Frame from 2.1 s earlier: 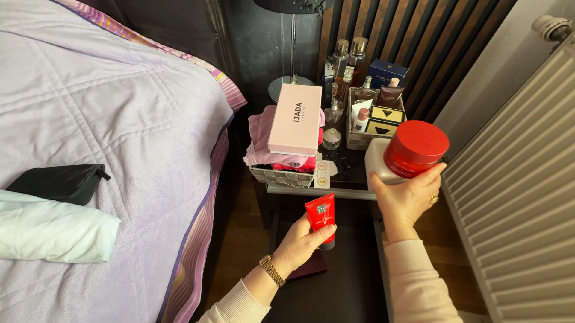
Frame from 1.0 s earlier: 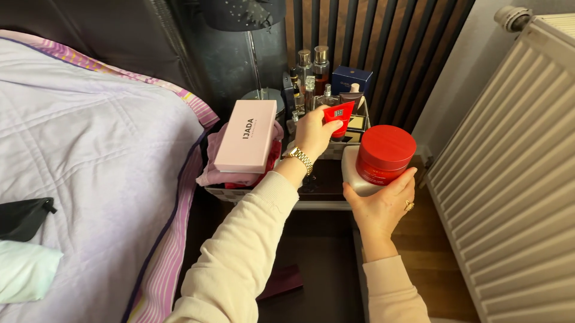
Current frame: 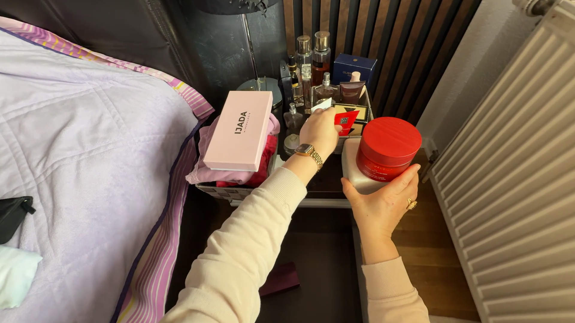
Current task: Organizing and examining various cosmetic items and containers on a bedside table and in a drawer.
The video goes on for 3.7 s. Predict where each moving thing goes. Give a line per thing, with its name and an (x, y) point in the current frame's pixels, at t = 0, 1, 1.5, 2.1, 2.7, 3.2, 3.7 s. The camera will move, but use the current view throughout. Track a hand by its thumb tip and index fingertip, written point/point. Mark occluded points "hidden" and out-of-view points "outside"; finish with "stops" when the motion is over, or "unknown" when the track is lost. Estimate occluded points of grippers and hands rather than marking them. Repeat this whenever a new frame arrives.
left hand: (340, 127)/(333, 120) (324, 194)/(322, 183) (319, 271)/(318, 260) (289, 250)/(288, 239) (294, 95)/(299, 102) (302, 63)/(307, 65) (297, 74)/(304, 67)
right hand: (346, 182)/(418, 163) (342, 180)/(417, 163) (345, 182)/(412, 168) (360, 179)/(420, 164) (315, 207)/(316, 184) (319, 209)/(319, 184) (319, 207)/(319, 183)

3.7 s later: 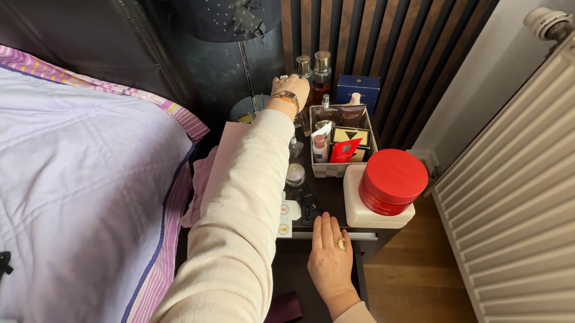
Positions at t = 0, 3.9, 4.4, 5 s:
burgundy perfume box: (284, 308) (277, 312) (272, 305) (265, 304)
left hand: (294, 97)/(302, 89) outside (248, 321)/(246, 301) outside/(248, 285)
right hand: (320, 244)/(319, 218) outside/(283, 300) outside/(292, 287) outside/(271, 271)

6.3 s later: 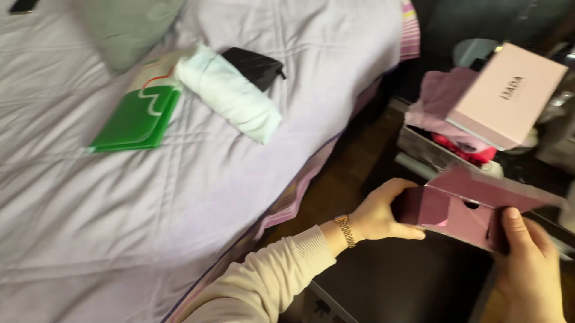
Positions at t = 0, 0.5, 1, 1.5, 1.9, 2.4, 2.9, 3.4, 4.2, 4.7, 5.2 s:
burgundy perfume box: (463, 208) (450, 220) (451, 221) (447, 217) (451, 221) (459, 227) (461, 214) (451, 215) (454, 236) (466, 229) (434, 175)
curved silver and glass perfume bottle: hidden hidden hidden hidden hidden hidden (468, 223) (459, 210) hidden hidden (499, 226)
left hand: (420, 235)/(417, 189) (421, 235)/(415, 191) (428, 241)/(420, 198) (423, 235)/(413, 192) (425, 219)/(414, 180) (425, 230)/(416, 182) (423, 236)/(416, 195) (418, 222)/(409, 186) (428, 225)/(451, 225) (432, 220)/(445, 216) (388, 175)/(404, 164)
right hand: (511, 209)/(499, 215) (477, 218)/(474, 219) (444, 245)/(472, 219) (443, 242)/(487, 229) (488, 248)/(465, 245) (484, 257)/(467, 252) (470, 233)/(502, 219) (484, 241)/(472, 228) (452, 234)/(458, 230) (463, 237)/(469, 231) (507, 234)/(515, 232)

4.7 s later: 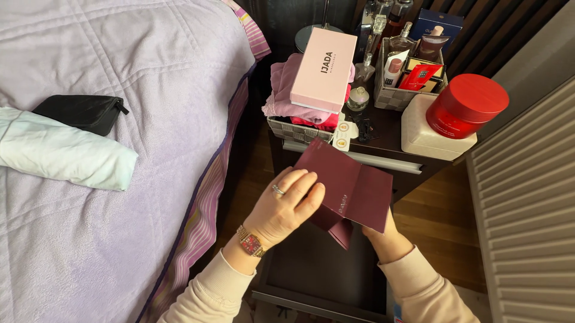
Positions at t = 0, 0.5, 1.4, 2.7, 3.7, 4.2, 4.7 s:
burgundy perfume box: (340, 188) (298, 155) outside hidden hidden hidden hidden
curved silver and glass perfume bottle: hidden (364, 173) (348, 166) (337, 191) (364, 173) (332, 185) (343, 180)
light blue cloth: (65, 151) (65, 151) (65, 151) (327, 156) (343, 161) (305, 175) (321, 187)
left hand: (315, 193)/(322, 185) (266, 171)/(270, 157) outside (329, 169)/(323, 146) (347, 191)/(345, 171) (307, 155)/(309, 137) (314, 188)/(323, 174)
right hand: (355, 191)/(357, 184) (371, 177)/(375, 174) (367, 174)/(361, 170) (330, 185)/(330, 167) (362, 176)/(361, 156) (353, 179)/(337, 169) (331, 186)/(330, 183)

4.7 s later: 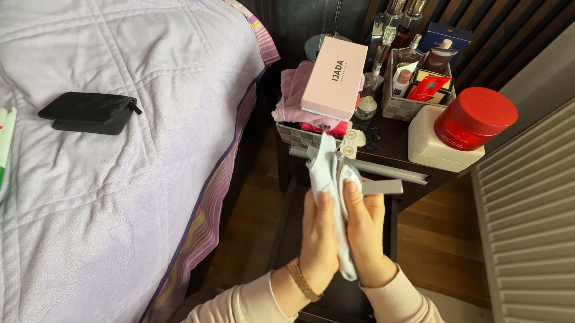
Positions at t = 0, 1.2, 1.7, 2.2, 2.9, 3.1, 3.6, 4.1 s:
curved silver and glass perfume bottle: (350, 187) (328, 188) (335, 188) (329, 199) (378, 182) (387, 174) (394, 175) (376, 169)
light blue cloth: (328, 193) (297, 138) (316, 157) (308, 155) (351, 183) (360, 191) (366, 203) (373, 202)
left hand: (322, 194)/(331, 180) (303, 164)/(303, 146) (315, 168)/(314, 151) (308, 162)/(305, 148) (353, 203)/(347, 182) (365, 221)/(364, 198) (371, 231)/(372, 211) (371, 241)/(370, 218)
right hand: (338, 191)/(336, 189) (319, 207)/(339, 174) (319, 203)/(340, 180) (337, 188)/(326, 200) (394, 175)/(369, 169) (402, 175)/(375, 175) (418, 172)/(396, 175) (407, 168)/(378, 178)

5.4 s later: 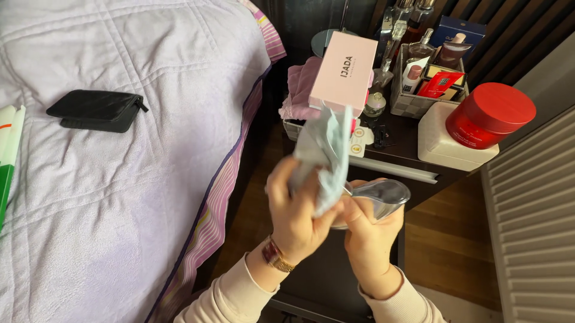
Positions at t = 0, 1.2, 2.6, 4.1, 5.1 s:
curved silver and glass perfume bottle: (376, 201) (358, 247) (293, 153) (416, 157) (409, 146)
light blue cloth: (323, 157) (319, 204) (241, 191) (287, 197) (313, 195)
left hand: (340, 204)/(323, 170) (305, 171)/(323, 163) (278, 181)/(258, 149) (304, 193)/(292, 172) (304, 163)/(304, 165)
right hand: (348, 199)/(369, 188) (357, 226)/(376, 235) (303, 149)/(295, 134) (403, 153)/(425, 163) (388, 147)/(411, 168)

